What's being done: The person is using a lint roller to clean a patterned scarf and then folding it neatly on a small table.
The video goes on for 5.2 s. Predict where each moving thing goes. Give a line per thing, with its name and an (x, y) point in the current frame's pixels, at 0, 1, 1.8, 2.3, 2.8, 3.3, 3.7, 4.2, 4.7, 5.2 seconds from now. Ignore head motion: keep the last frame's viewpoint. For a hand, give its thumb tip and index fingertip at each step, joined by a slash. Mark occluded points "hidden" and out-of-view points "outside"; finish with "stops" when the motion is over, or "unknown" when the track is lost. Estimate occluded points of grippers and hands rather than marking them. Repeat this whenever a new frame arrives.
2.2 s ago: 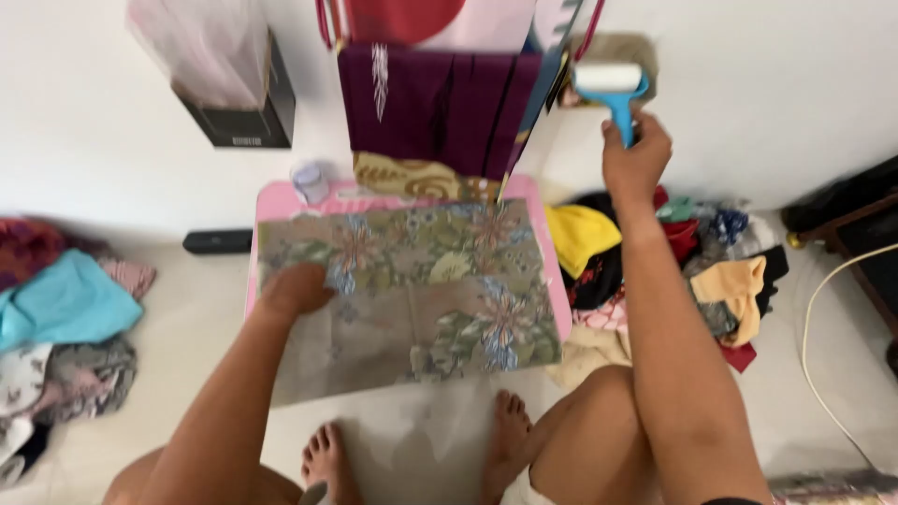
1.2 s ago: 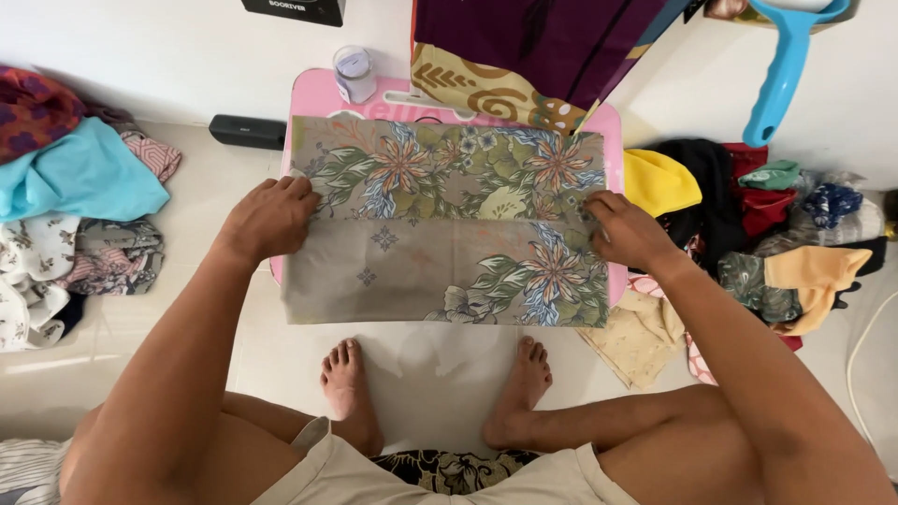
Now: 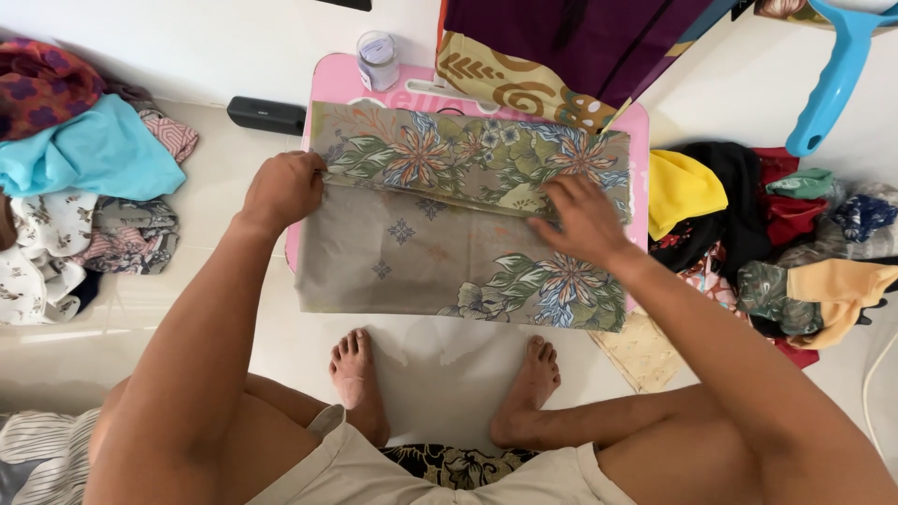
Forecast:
left hand: (313, 176)/(320, 172) (308, 182)/(314, 176) (311, 208)/(316, 208) (301, 206)/(307, 203) (300, 197)/(303, 190) (332, 179)/(334, 166) (472, 167)/(457, 134) (449, 187)/(425, 141) (366, 165)/(325, 128) (420, 185)/(395, 144)
right hand: (535, 217)/(541, 188) (631, 209)/(621, 198) (636, 224)/(630, 217) (635, 228)/(628, 220) (641, 219)/(636, 212) (622, 195)/(622, 176) (511, 167)/(530, 135) (507, 193)/(528, 152) (563, 180)/(585, 146) (503, 206)/(523, 170)

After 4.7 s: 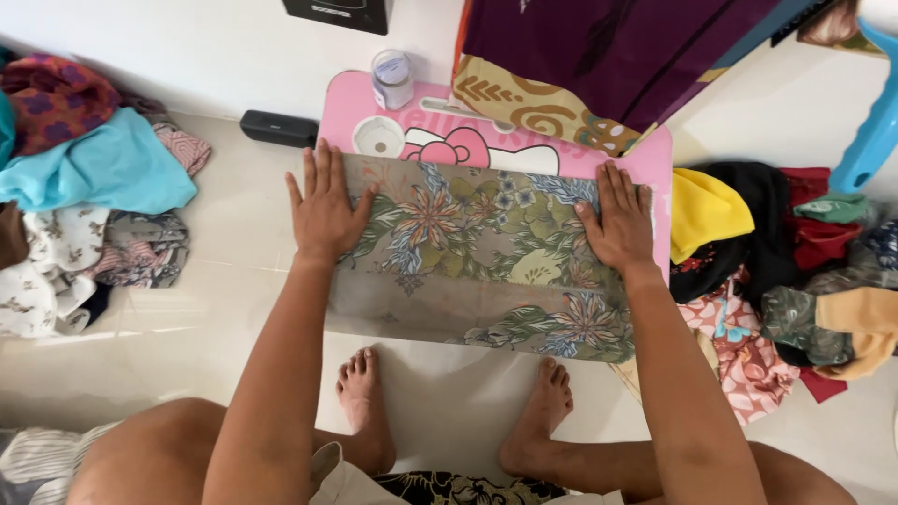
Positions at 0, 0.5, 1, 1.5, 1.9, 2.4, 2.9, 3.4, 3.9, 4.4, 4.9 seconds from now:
left hand: (377, 189)/(336, 150) (431, 209)/(406, 167) (475, 274)/(482, 226) (484, 258)/(488, 246) (478, 275)/(493, 244) (494, 291)/(498, 237) (559, 226)/(550, 188) (575, 215)/(565, 174) (523, 207)/(507, 172) (390, 175)/(364, 137) (313, 190)/(289, 189)
right hand: (578, 203)/(601, 168) (516, 232)/(537, 195) (486, 312)/(488, 286) (478, 309)/(483, 282) (475, 304)/(488, 270) (535, 286)/(557, 255) (615, 253)/(618, 270) (633, 259)/(647, 238) (573, 215)/(591, 188) (584, 205)/(617, 170) (646, 245)/(696, 237)

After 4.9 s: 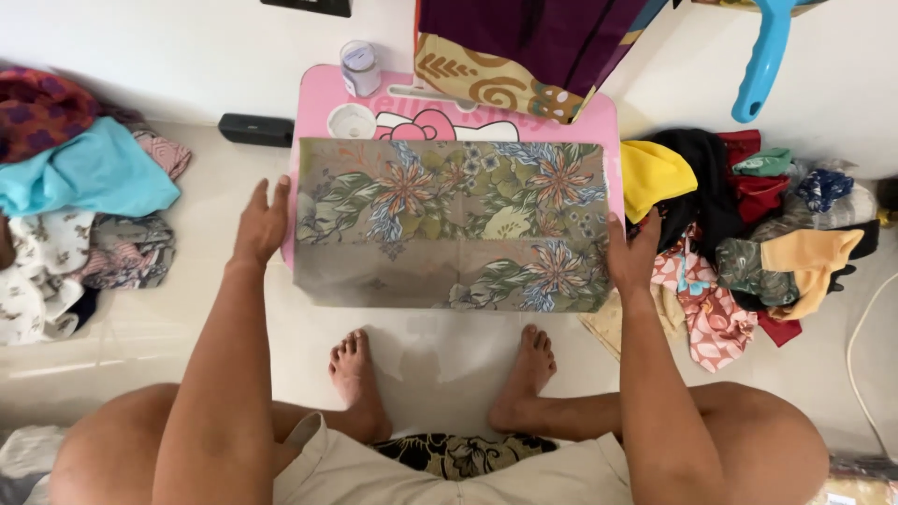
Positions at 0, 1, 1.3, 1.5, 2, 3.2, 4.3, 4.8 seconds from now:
grey floral scarf: (453, 224) (455, 222) (445, 220) (451, 215) (447, 215) (455, 195) (447, 179) (452, 211)
left hand: (288, 179)/(265, 183) (359, 178)/(335, 142) (261, 191)/(271, 207) (298, 236)/(297, 237) (304, 293)/(300, 284) (276, 226)/(274, 217) (303, 179)/(276, 151) (306, 191)/(273, 162)
right hand: (606, 212)/(652, 203) (540, 193)/(564, 164) (603, 222)/(654, 215) (602, 252)/(623, 251) (574, 300)/(581, 292) (629, 254)/(623, 239) (577, 199)/(599, 164) (590, 211)/(601, 181)

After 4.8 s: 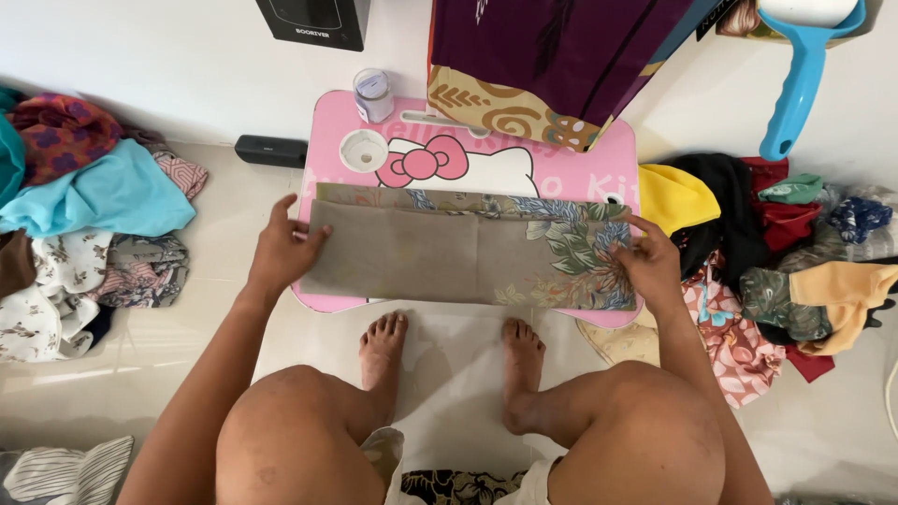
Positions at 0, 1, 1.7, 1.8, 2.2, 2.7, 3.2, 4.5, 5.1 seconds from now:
left hand: (324, 231)/(293, 201) (345, 199)/(319, 160) (423, 236)/(426, 198) (431, 225)/(435, 190) (431, 208)/(427, 198) (409, 194)/(400, 189) (358, 186)/(343, 184) (444, 254)/(441, 203) (483, 264)/(481, 215)
right hand: (612, 251)/(624, 221) (610, 232)/(624, 206) (532, 244)/(530, 212) (523, 230)/(520, 198) (515, 220)/(519, 212) (527, 208)/(535, 207) (563, 206)/(582, 209) (495, 250)/(499, 204) (480, 247)/(487, 198)

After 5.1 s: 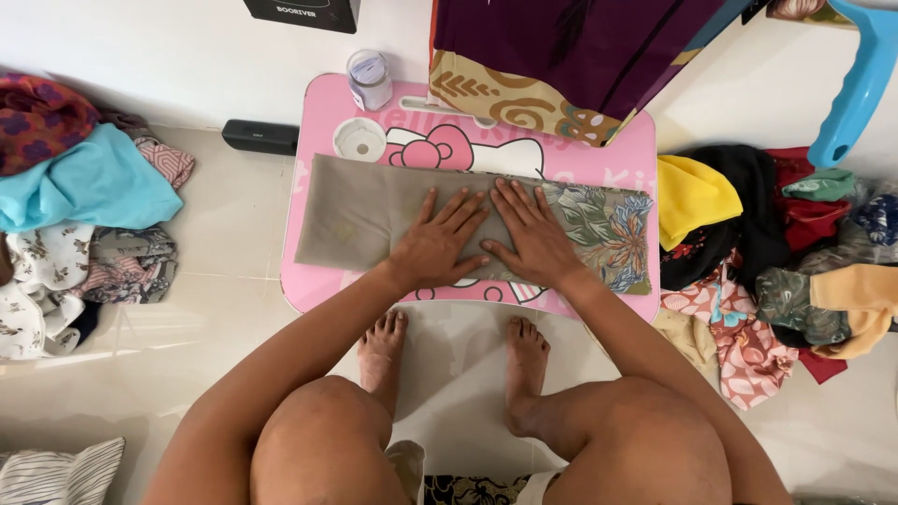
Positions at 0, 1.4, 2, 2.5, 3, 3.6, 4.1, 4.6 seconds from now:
grey floral scarf: (474, 224) (470, 247) (470, 248) (469, 240) (467, 237) (464, 233) stops
left hand: (488, 261)/(486, 209) (447, 219)/(450, 186) (463, 190)/(464, 184) (488, 238)/(484, 193) (490, 245)/(483, 190) (490, 252)/(482, 190) (487, 265)/(481, 198) (489, 272)/(479, 198)
right hand: (484, 244)/(492, 191) (546, 229)/(549, 204) (534, 202)/(539, 201) (513, 248)/(520, 205) (587, 210)/(599, 189) (563, 233)/(585, 187) (486, 314)/(486, 253) (593, 308)/(629, 261)

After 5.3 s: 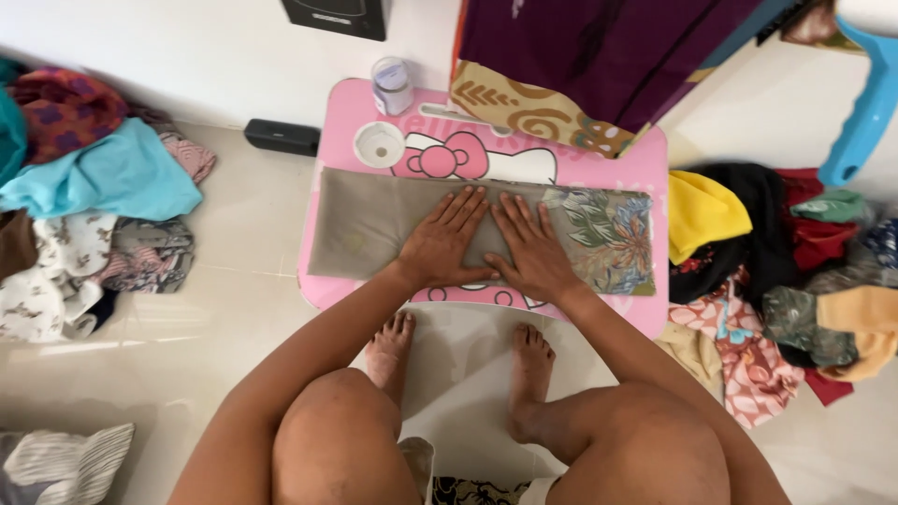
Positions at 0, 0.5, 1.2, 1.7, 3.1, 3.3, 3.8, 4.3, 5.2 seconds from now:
blue lint roller: (870, 98) (870, 98) (870, 98) (870, 98) (503, 217) (498, 181) (504, 244) (559, 183) (631, 187)
left hand: (496, 276)/(486, 202) (407, 215)/(389, 161) (372, 186)/(347, 145) (391, 205)/(375, 153) (498, 310)/(514, 278) (501, 308)/(517, 276) (502, 312)/(512, 279) (490, 269)/(490, 245) (471, 244)/(470, 210)
right hand: (486, 257)/(494, 206) (487, 260)/(500, 201) (600, 223)/(636, 189) (843, 195)/outside (510, 249)/(512, 221) (503, 211)/(506, 184) (505, 275)/(513, 250) (594, 201)/(583, 176) (669, 191)/(648, 179)

